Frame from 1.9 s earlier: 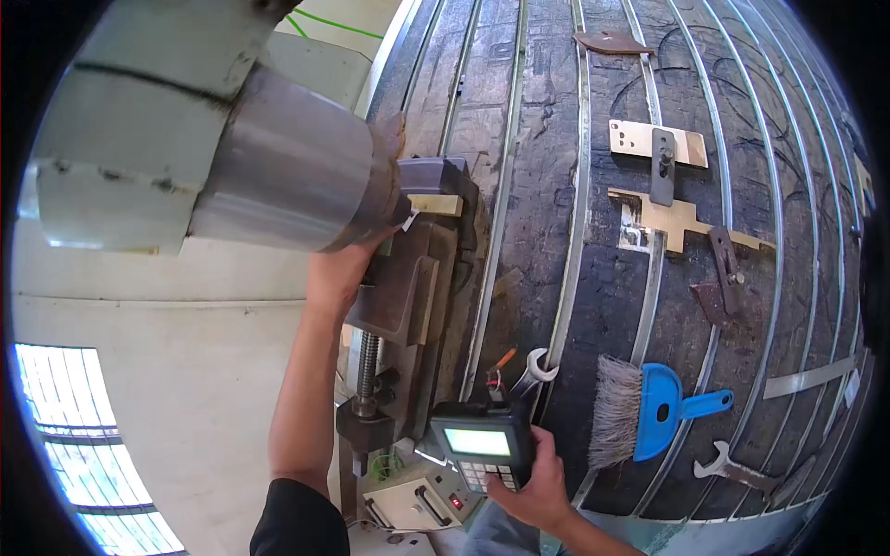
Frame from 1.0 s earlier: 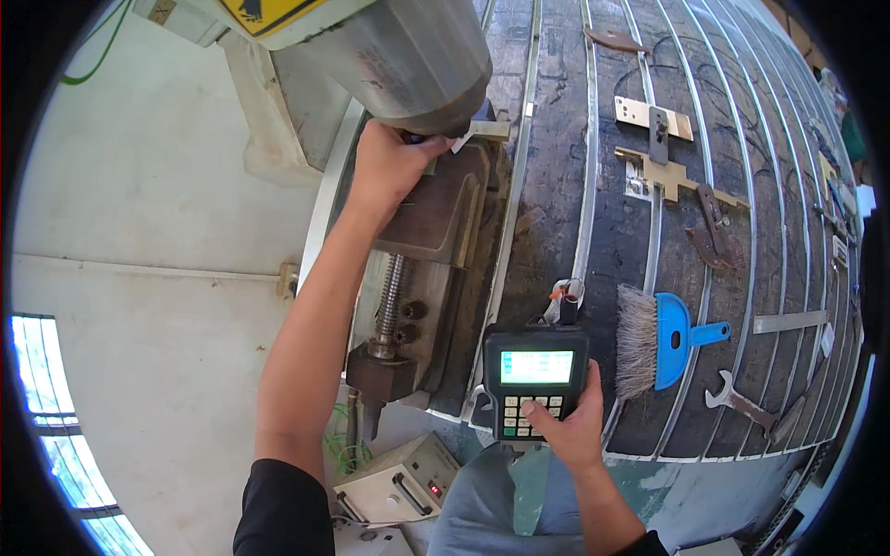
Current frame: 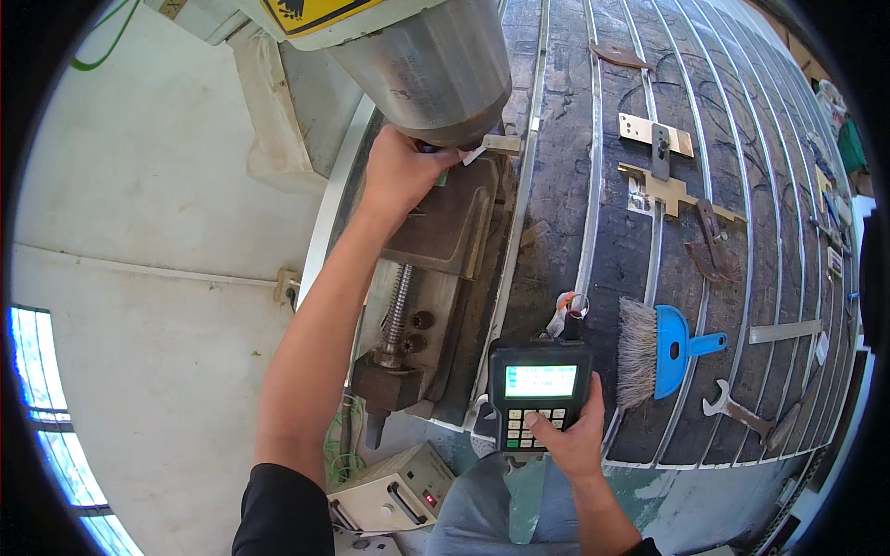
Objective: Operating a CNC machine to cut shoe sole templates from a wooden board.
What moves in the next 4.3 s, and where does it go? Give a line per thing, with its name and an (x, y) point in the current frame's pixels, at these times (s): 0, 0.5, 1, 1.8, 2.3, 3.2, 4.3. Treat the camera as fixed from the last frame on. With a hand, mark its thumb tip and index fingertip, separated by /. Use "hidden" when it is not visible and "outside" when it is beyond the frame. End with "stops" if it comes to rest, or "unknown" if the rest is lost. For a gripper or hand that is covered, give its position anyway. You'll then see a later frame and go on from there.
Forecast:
small white paper slip: (474, 154) (470, 156) (468, 156) (469, 156) (469, 156) (472, 154) (432, 158)
left hand: (457, 151)/(451, 134) (459, 150)/(450, 132) (459, 150)/(450, 131) (459, 152)/(452, 133) (461, 150)/(450, 127) (461, 154)/(447, 125) (429, 169)/(417, 160)

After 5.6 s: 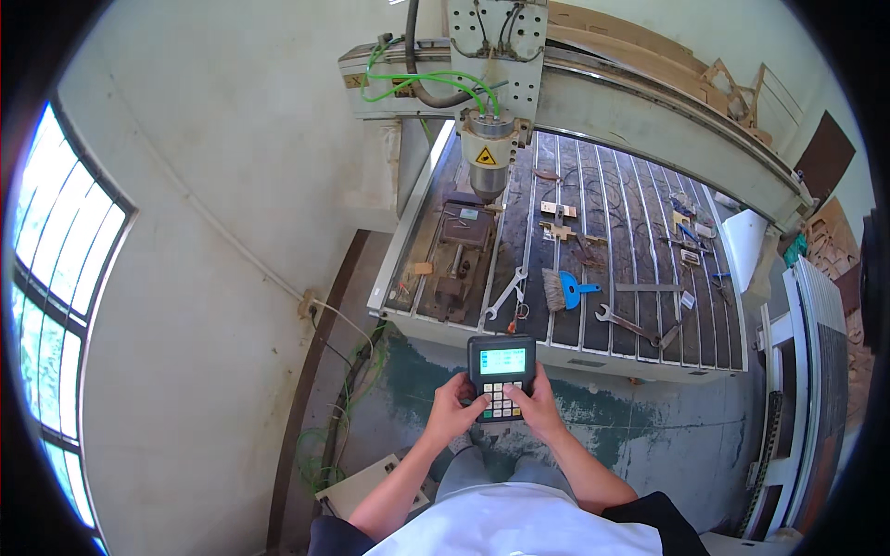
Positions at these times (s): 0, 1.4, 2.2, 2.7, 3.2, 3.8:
black CNC pendant controller with key ring: (502, 375) outside outside outside outside outside
left hand: (486, 398)/(480, 383) outside outside outside outside outside
right hand: (507, 386)/(517, 362) outside outside outside outside outside

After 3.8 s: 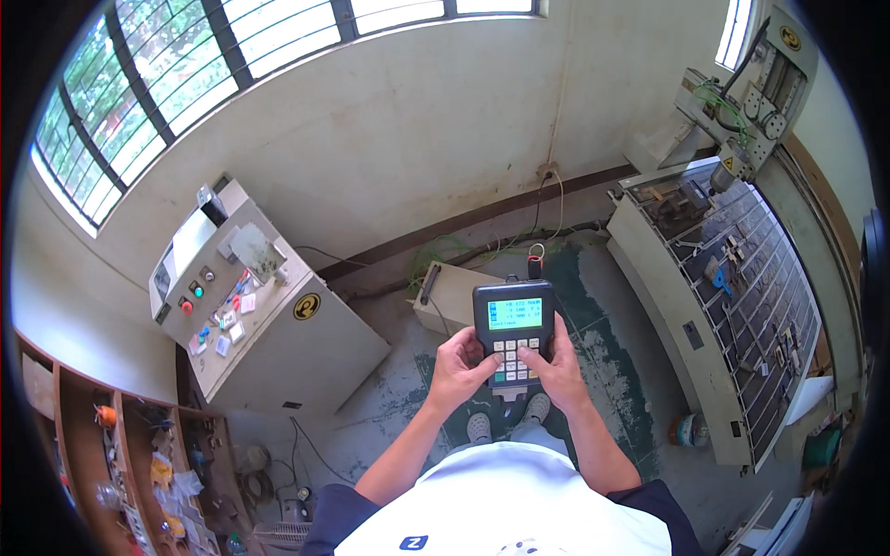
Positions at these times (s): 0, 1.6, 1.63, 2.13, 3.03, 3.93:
black CNC pendant controller with key ring: (515, 331) (573, 318) (575, 317) (596, 312) (622, 308) (592, 489)
left hand: (500, 357)/(496, 334) (556, 335)/(555, 318) (558, 333)/(556, 318) (580, 319)/(576, 311) (593, 304)/(596, 287) (574, 498)/(588, 485)
right hand: (521, 352)/(535, 308) (583, 347)/(597, 302) (585, 347)/(599, 303) (605, 341)/(623, 299) (625, 348)/(668, 311) outside

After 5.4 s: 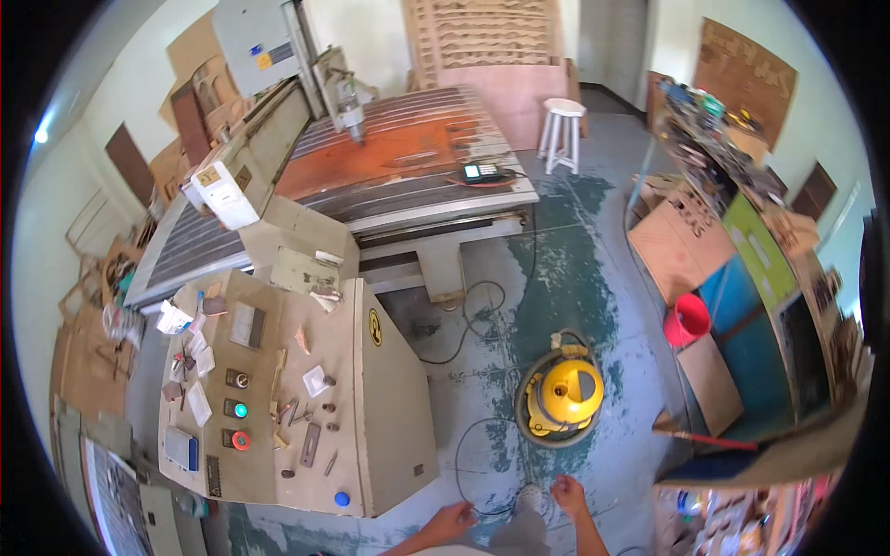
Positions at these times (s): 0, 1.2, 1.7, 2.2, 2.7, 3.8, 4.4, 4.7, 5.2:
black CNC pendant controller with green-bordered screen: (481, 172) (481, 137) (509, 119) (516, 111) (518, 103) (511, 97) stops
left hand: (473, 519)/(468, 505) (494, 186)/(487, 202) (508, 155)/(504, 163) (518, 143)/(510, 154) (527, 139)/(515, 145) (523, 131)/(506, 135) (526, 121)/(511, 124) (520, 121)/(511, 127) (515, 122)/(509, 127)
right hand: (553, 483)/(555, 476) (497, 181)/(489, 160) (523, 157)/(511, 155) (528, 148)/(514, 146) (526, 140)/(514, 139) (518, 131)/(507, 129) (514, 115)/(508, 120) (517, 120)/(509, 124) (510, 121)/(502, 126)

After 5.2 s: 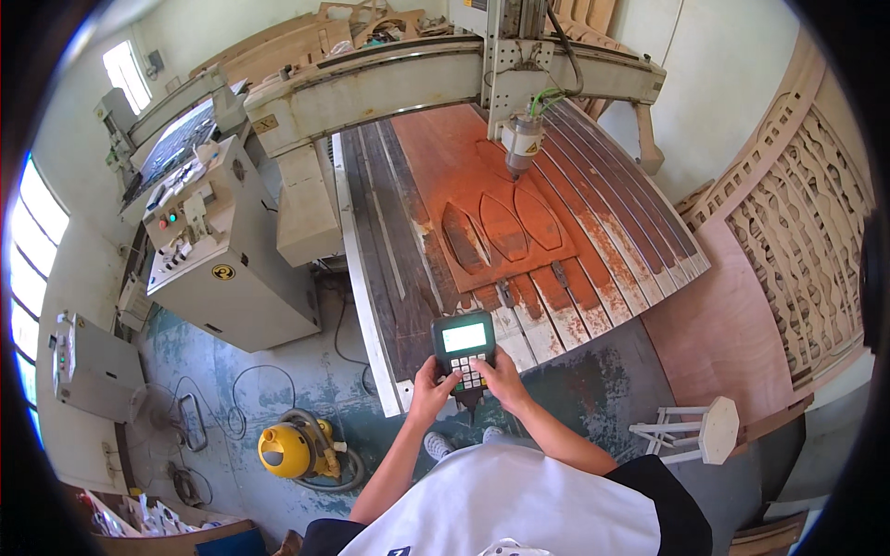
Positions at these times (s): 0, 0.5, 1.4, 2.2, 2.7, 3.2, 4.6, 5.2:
black CNC pendant controller with green-bordered screen: (466, 352) (491, 314) (486, 310) (435, 323) (420, 338) stops
reddish-brown wooden sole cutout: (494, 157) (494, 157) (494, 157) (494, 157) (494, 157) (499, 159) (532, 153) (567, 158)
left hand: (461, 371)/(454, 361) (494, 339)/(481, 327) (488, 327)/(481, 320) (433, 338)/(428, 332) (418, 347)/(414, 346) (416, 352)/(415, 350) (410, 346)/(412, 352) (409, 341)/(413, 345)
right hand: (475, 362)/(475, 349) (500, 324)/(498, 317) (497, 314)/(492, 311) (520, 323)/(520, 315) (548, 215)/(551, 214) (506, 175)/(510, 170) (548, 161)/(546, 157) (580, 174)/(576, 169)

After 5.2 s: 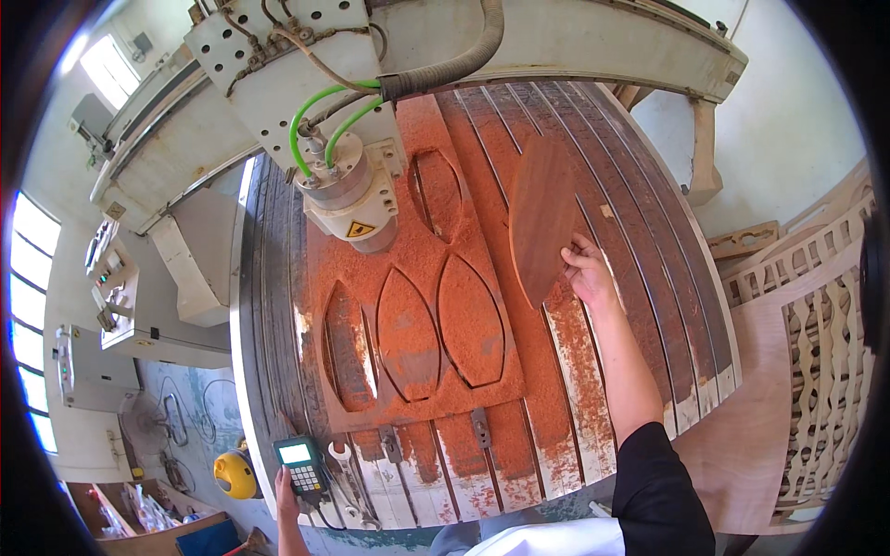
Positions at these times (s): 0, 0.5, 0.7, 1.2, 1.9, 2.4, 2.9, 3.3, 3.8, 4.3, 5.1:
black CNC pendant controller with green-bordered screen: (300, 466) (300, 465) (300, 465) (301, 464) (302, 466) (296, 492) (315, 515) (323, 534) outside (195, 521) (81, 324)
reddish-brown wooden sole cutout: (542, 217) (542, 230) (549, 233) (541, 277) (413, 431) stops
left hand: (284, 466)/(294, 464) (281, 464)/(294, 462) (282, 464)/(295, 461) (277, 462)/(295, 456) (302, 476)/(299, 466) (294, 512)/(295, 498) (314, 536)/(313, 518) (323, 555)/(321, 535) outside (208, 552)/(208, 540) (85, 344)/(81, 333)
right hand: (565, 248)/(562, 234) (566, 272)/(566, 248) (569, 276)/(569, 252) (561, 307)/(552, 298) (429, 446)/(431, 431) (313, 522)/(317, 498) (331, 546)/(333, 521) outside/(345, 536) outside (212, 543)/(203, 520) (90, 342)/(87, 324)

